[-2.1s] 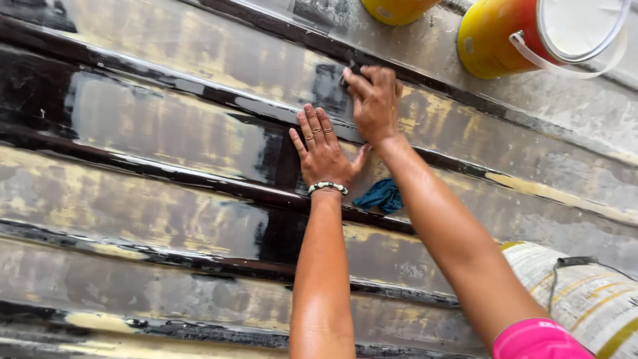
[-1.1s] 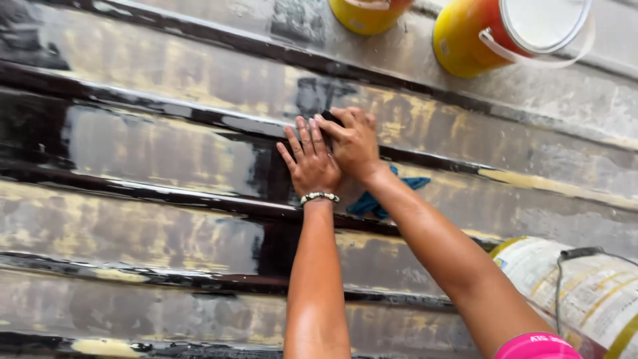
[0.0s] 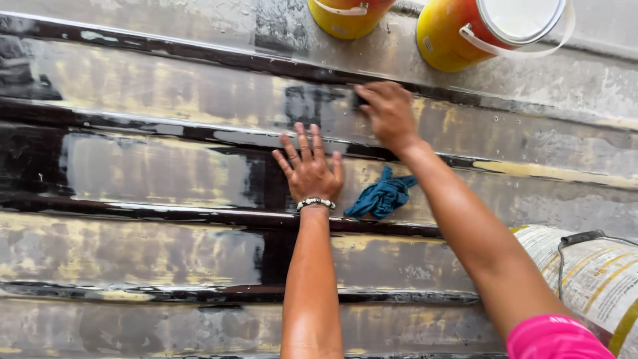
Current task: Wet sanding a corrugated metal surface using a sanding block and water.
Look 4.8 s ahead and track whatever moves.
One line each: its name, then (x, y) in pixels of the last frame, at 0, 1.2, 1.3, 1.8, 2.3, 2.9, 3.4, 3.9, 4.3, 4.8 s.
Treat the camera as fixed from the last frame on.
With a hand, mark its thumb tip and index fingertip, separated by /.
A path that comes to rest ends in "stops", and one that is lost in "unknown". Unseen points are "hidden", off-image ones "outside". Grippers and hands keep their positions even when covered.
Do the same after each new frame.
black sanding block: (364, 100) (415, 93) (374, 89) (346, 88) (320, 85) (263, 71) (271, 69) (344, 86) (381, 90) (398, 94)
left hand: (336, 153)/(312, 125) (349, 155)/(322, 121) stops
right hand: (363, 109)/(358, 89) (409, 100)/(416, 77) (371, 95)/(372, 83) (344, 93)/(342, 83) (319, 90)/(320, 79) (266, 73)/(261, 62) (273, 80)/(273, 64) (337, 93)/(341, 80) (375, 97)/(379, 86) (391, 101)/(397, 90)

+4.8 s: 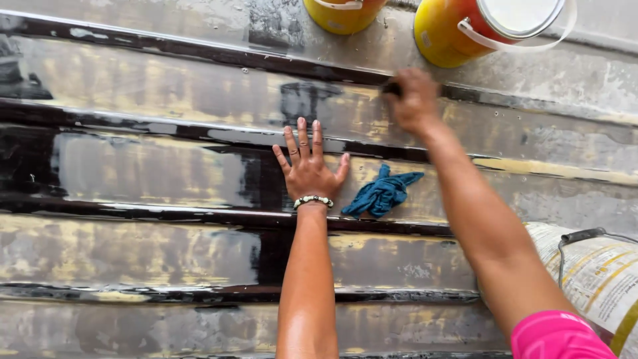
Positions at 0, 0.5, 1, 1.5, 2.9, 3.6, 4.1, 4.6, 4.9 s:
black sanding block: (394, 90) (377, 112) (337, 134) (335, 97) (314, 123) (331, 122) (360, 127) (369, 129) (350, 129)
left hand: (345, 155)/(314, 121) (343, 156)/(313, 122) (335, 156)/(303, 122) (339, 154)/(308, 120) (338, 154)/(293, 119) (345, 154)/(291, 120) (345, 157)/(290, 123) (348, 155)/(295, 121) (352, 158)/(299, 121)
right hand: (387, 97)/(392, 86) (372, 119)/(382, 100) (339, 139)/(336, 122) (332, 106)/(330, 93) (311, 128)/(305, 118) (332, 128)/(327, 118) (357, 137)/(353, 130) (360, 136)/(356, 129) (346, 136)/(339, 130)

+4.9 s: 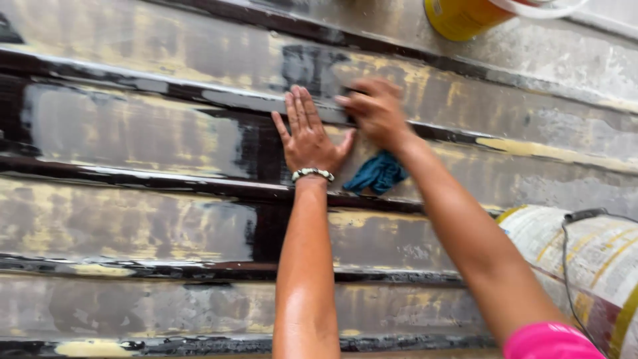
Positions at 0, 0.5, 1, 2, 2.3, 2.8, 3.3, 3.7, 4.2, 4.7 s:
black sanding block: (352, 100) (396, 109) (431, 112) (435, 89) (403, 76) (392, 72) (454, 83) (441, 80) (471, 77) (442, 66)
left hand: (353, 131)/(299, 89) (354, 128)/(302, 87) (355, 127)/(310, 88) (356, 127)/(311, 85) (357, 128)/(313, 87) (357, 128)/(312, 87) (355, 127)/(312, 86) (356, 128)/(313, 87) stops
right hand: (347, 108)/(341, 100) (394, 113)/(393, 109) (425, 118)/(423, 111) (426, 96)/(429, 76) (401, 86)/(394, 75) (393, 77)/(385, 68) (455, 92)/(453, 70) (436, 90)/(441, 67) (459, 83)/(470, 58) (445, 74)/(450, 59)

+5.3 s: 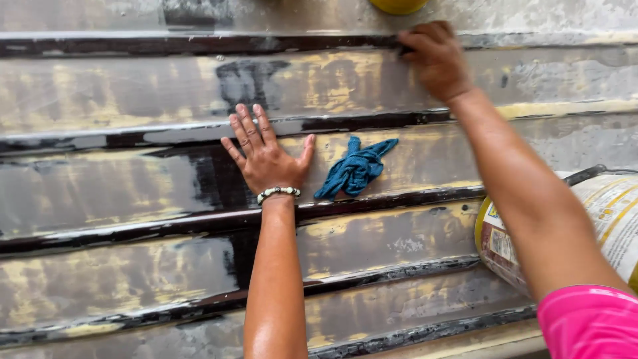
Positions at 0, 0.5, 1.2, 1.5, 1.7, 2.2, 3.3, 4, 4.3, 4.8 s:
black sanding block: (407, 48) (415, 51) (408, 59) (399, 71) (387, 86) (382, 87) (423, 75) (328, 100) (476, 123) (441, 170)
left hand: (310, 134)/(253, 105) (312, 135)/(255, 103) (311, 136)/(255, 106) (312, 137)/(257, 105) (312, 134)/(255, 101) (308, 131)/(251, 99) (310, 132)/(251, 101) (306, 127)/(249, 92) (307, 127)/(251, 94) (330, 147)/(286, 104)
right hand: (408, 55)/(404, 38) (406, 59)/(404, 40) (398, 71)/(402, 49) (390, 82)/(396, 62) (374, 100)/(379, 77) (386, 81)/(396, 59) (422, 86)/(423, 63) (324, 108)/(322, 85) (461, 124)/(479, 107) (431, 173)/(456, 156)

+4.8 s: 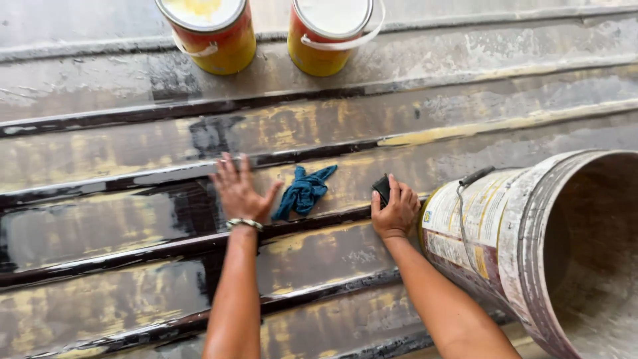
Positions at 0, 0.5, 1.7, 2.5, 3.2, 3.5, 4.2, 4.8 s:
black sanding block: (383, 189) (390, 188) (509, 211) (491, 217) (557, 211) (389, 183) (365, 166) (369, 157)
blue cloth rag: (303, 191) (357, 215) (561, 271) (535, 255) (514, 243) (288, 237) (210, 121) (251, 101)
left hand: (280, 181)/(241, 153) (360, 219)/(354, 202) (539, 278)/(545, 240) (494, 220)/(488, 194) (512, 238)/(498, 201) (255, 222)/(282, 192) (232, 119)/(205, 105) (268, 96)/(236, 81)
right hand: (375, 194)/(391, 175) (385, 190)/(399, 174) (511, 213)/(505, 197) (489, 221)/(502, 214) (564, 218)/(549, 195) (381, 182)/(384, 163) (359, 167)/(374, 153) (363, 160)/(378, 146)

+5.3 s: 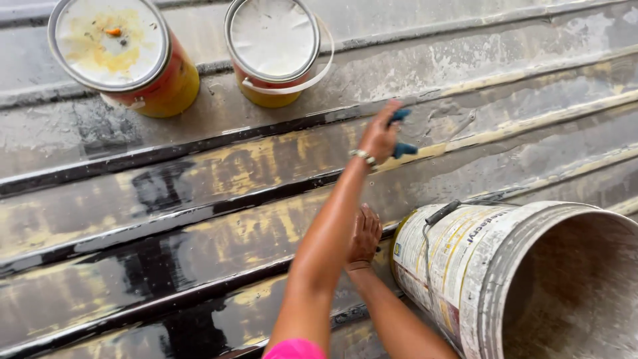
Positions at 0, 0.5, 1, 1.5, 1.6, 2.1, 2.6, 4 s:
black sanding block: (348, 219) (349, 220) (350, 221) (355, 221) (349, 219) (350, 220) (352, 219) (209, 272)
blue cloth rag: (401, 135) (403, 135) (223, 236) (351, 196) (324, 218) (324, 258) (324, 299) (324, 299)
left hand: (396, 123)/(399, 104) (395, 141)/(406, 118) (228, 233)/(219, 215) (337, 216)/(338, 195) (315, 226)/(314, 205) (314, 248)/(313, 222) (220, 264)/(170, 268) (205, 294)/(146, 298)
right hand: (343, 222)/(360, 205) (348, 218)/(364, 201) (343, 222)/(358, 206) (345, 222)/(358, 206) (342, 221)/(358, 207) (343, 220)/(357, 205) (340, 216)/(355, 201) (211, 278)/(199, 269)

